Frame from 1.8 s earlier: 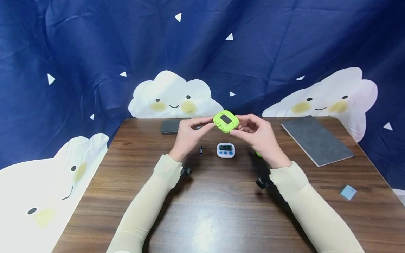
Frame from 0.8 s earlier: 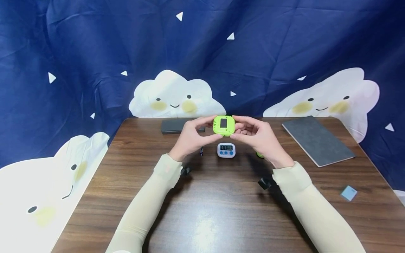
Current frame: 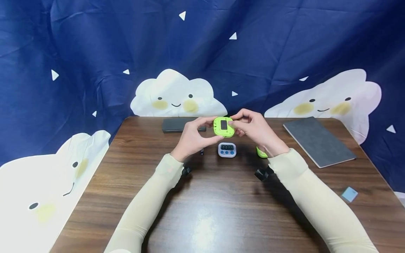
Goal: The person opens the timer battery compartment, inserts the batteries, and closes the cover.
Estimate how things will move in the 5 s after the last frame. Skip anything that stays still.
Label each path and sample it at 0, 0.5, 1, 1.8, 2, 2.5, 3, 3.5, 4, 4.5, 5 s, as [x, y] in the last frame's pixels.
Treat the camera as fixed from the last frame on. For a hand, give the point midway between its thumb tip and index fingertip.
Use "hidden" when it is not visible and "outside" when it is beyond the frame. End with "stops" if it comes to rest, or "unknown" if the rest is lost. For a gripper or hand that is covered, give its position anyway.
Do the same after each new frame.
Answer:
green digital timer: [223, 126] [220, 126] [216, 126] [207, 123] [206, 122] [203, 120] [200, 118] [179, 108] [160, 105] [161, 105] [164, 105]
green battery cover: hidden [228, 126] [227, 124] [228, 173] stops
small black battery: [202, 152] [202, 152] [202, 152] [202, 152] [202, 152] [202, 152] [202, 152] [201, 150] [201, 149] [202, 149] [185, 112]
left hand: [225, 128] [221, 127] [217, 127] [207, 124] [207, 124] [205, 121] [201, 119] [181, 112] [162, 108] [163, 108] [166, 108]
right hand: [235, 122] [231, 121] [230, 118] [231, 167] [231, 168] [221, 154] [206, 147] [207, 149] [205, 149] [206, 149] [190, 113]

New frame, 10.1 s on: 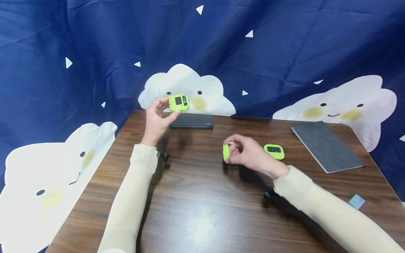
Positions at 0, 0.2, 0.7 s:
green battery cover: [226, 152] [214, 123] [188, 99]
right hand: [230, 153] [218, 124] [193, 98]

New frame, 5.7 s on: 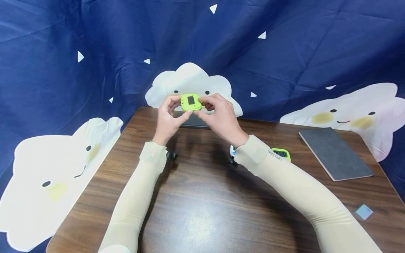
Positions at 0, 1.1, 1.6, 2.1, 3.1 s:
green digital timer: [191, 102] [195, 102] [195, 104] [195, 110] [200, 145]
left hand: [192, 105] [193, 106] [195, 108] [194, 113] [199, 147]
right hand: [201, 106] [207, 97] [208, 100] [205, 112] [209, 148]

